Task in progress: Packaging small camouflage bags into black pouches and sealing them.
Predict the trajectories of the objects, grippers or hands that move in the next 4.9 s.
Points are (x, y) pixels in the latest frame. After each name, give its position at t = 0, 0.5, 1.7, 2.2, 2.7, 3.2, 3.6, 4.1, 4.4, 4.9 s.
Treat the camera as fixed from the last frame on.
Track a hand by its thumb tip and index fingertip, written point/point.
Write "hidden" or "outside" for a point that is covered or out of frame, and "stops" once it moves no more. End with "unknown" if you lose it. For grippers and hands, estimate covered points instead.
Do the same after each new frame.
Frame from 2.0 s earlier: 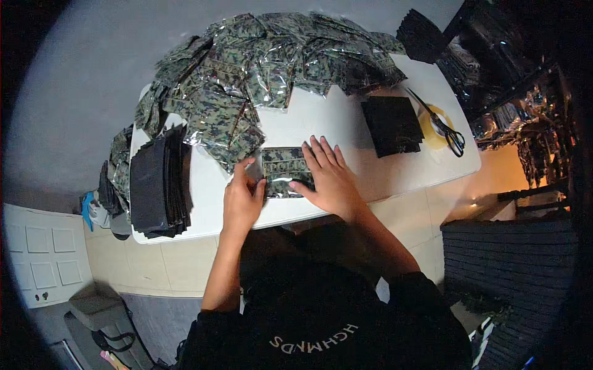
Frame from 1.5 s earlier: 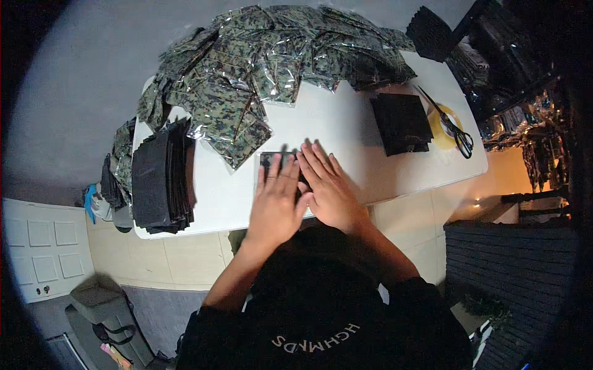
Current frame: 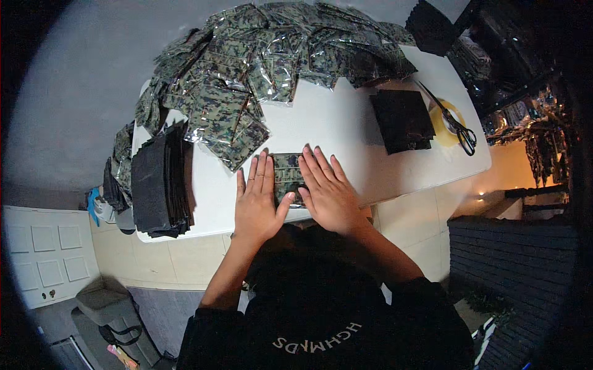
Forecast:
small camouflage bag in clear plastic: (287, 179) (271, 182) (265, 184) stops
black plastic pouch: (151, 183) (151, 183) (151, 183) (151, 183) (151, 183) (151, 183) (152, 187) (247, 198) (288, 177) (320, 142)
left hand: (288, 193)/(266, 157) (277, 202)/(258, 169) (291, 195)/(263, 162) (275, 199)/(247, 167) (230, 222)/(223, 208) (179, 224)/(169, 221) (170, 225)/(167, 226) (208, 214)/(202, 204) (250, 184)/(238, 199) (284, 145)/(277, 155)
right hand: (302, 190)/(304, 160) (281, 191)/(275, 160) (273, 191)/(272, 159) (279, 195)/(278, 162) (249, 207)/(239, 188) (197, 224)/(189, 211) (200, 229)/(190, 211) (269, 176)/(268, 172) (324, 150)/(327, 138) (280, 177)/(296, 136)

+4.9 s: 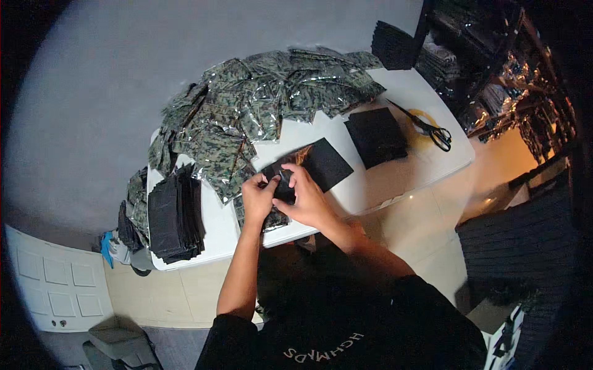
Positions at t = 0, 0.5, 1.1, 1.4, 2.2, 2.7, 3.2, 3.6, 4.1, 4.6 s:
small camouflage bag in clear plastic: (261, 209) (261, 209) (261, 209) (261, 209) (261, 209) (261, 208) (263, 207) (256, 216) (267, 217) (273, 218)
left hand: (276, 175)/(272, 184) (281, 175)/(275, 183) (274, 176)/(271, 169) (277, 177)/(274, 171) (272, 180)/(271, 177) (282, 212)/(273, 189) (272, 208)/(264, 186) (244, 201)/(240, 199) (253, 196)/(248, 188) (261, 200)/(262, 189)
right hand: (275, 202)/(284, 165) (279, 199)/(286, 179) (290, 186)/(295, 185) (291, 189)/(297, 188) (297, 175)/(301, 177) (298, 179)/(303, 178) (296, 185)/(300, 183) (294, 188)/(299, 186) (290, 192)/(295, 191) (289, 194)/(294, 190)

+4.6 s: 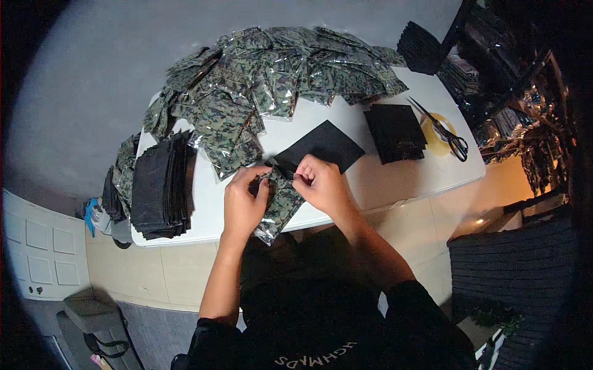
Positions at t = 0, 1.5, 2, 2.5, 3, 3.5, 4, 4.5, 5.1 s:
small camouflage bag in clear plastic: (274, 203) (273, 192) (273, 187) (267, 181) hidden hidden hidden hidden hidden
black plastic pouch: (316, 155) (312, 157) (314, 156) (307, 162) (300, 160) (296, 166) (294, 179) (294, 176) (274, 143)
left hand: (263, 181)/(266, 169) (261, 173)/(255, 167) (260, 184)/(244, 157) (263, 176)/(238, 154) (256, 180)/(241, 156) (274, 189)/(234, 156) (250, 175)/(238, 169) (245, 170)/(244, 171) (228, 124)/(225, 120)
right hand: (294, 179)/(301, 175) (289, 187)/(293, 182) (289, 186)/(293, 181) (277, 182)/(283, 177) (268, 177)/(275, 172) (284, 161)/(281, 144) (278, 152)/(284, 140) (272, 140)/(272, 140) (299, 105)/(302, 104)

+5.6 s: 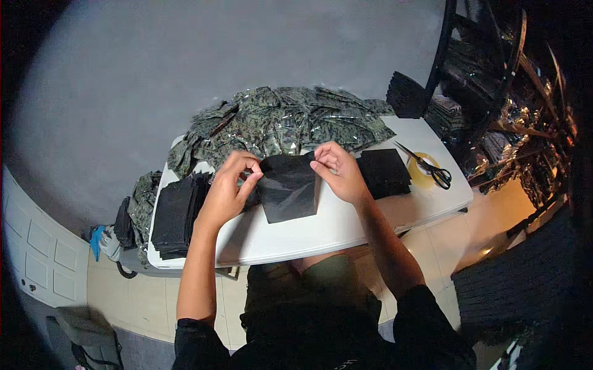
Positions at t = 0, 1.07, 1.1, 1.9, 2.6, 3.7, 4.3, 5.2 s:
black plastic pouch: (288, 188) (288, 193) (288, 194) (288, 189) (291, 196) (297, 203) stops
left hand: (258, 174)/(255, 170) (256, 183)/(253, 179) (256, 183)/(253, 179) (266, 186)/(260, 177) (267, 179)/(260, 174) (309, 227)/(296, 198) (307, 227)/(296, 197) unknown
right hand: (311, 165)/(313, 159) (299, 183)/(299, 170) (300, 182)/(301, 169) (318, 173)/(318, 165) (317, 163)/(317, 159) (300, 220)/(303, 196) stops

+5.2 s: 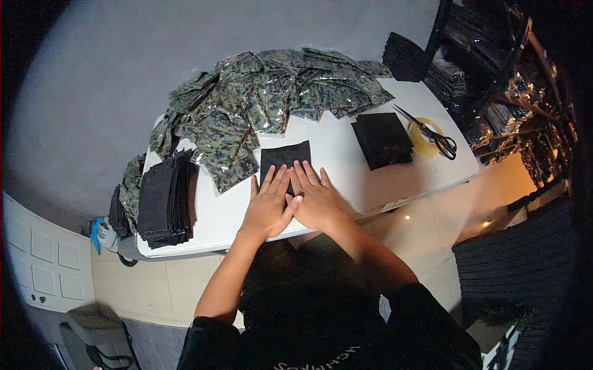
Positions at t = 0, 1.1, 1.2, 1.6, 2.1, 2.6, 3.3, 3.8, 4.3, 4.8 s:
black plastic pouch: (287, 176) (285, 178) (289, 175) (286, 168) (286, 165) (286, 157) (297, 199) (295, 202) (299, 202) (297, 196)
right hand: (288, 195)/(294, 169) (293, 195)/(307, 158) (295, 181)/(322, 144) (308, 155)/(308, 154) (305, 148)/(307, 147) (319, 165)/(323, 154) (289, 184)/(289, 156) (295, 191)/(295, 161) (315, 181)/(313, 169) (305, 185)/(312, 173)

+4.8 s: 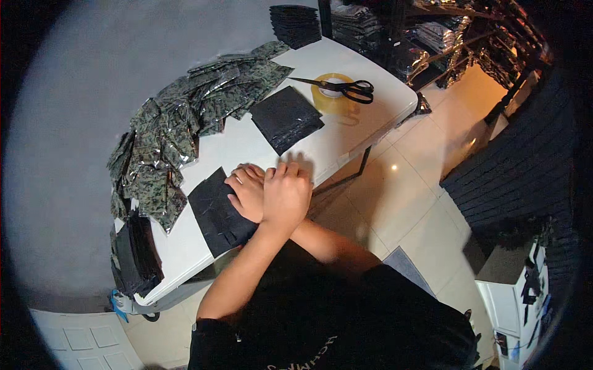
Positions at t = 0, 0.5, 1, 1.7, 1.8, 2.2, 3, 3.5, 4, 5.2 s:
black plastic pouch: (227, 209) (225, 206) (228, 213) (199, 190) (186, 187) (189, 187) (179, 186) (180, 184) (184, 165) (186, 182)
left hand: (308, 186)/(300, 178) (288, 196)/(287, 188) (212, 208)/(190, 182) (179, 213)/(153, 198) (162, 198)/(135, 182) (171, 192)/(145, 181) (152, 189)/(129, 179) (156, 185)/(131, 173) (197, 219)/(162, 195) (167, 188)/(139, 171)
right hand: (230, 196)/(232, 182) (240, 193)/(236, 175) (221, 205)/(213, 186) (223, 179)/(227, 177) (206, 161)/(211, 159) (200, 167)/(202, 163) (218, 190)/(223, 187) (177, 165)/(180, 164) (172, 149)/(181, 148) (193, 169)/(195, 167)

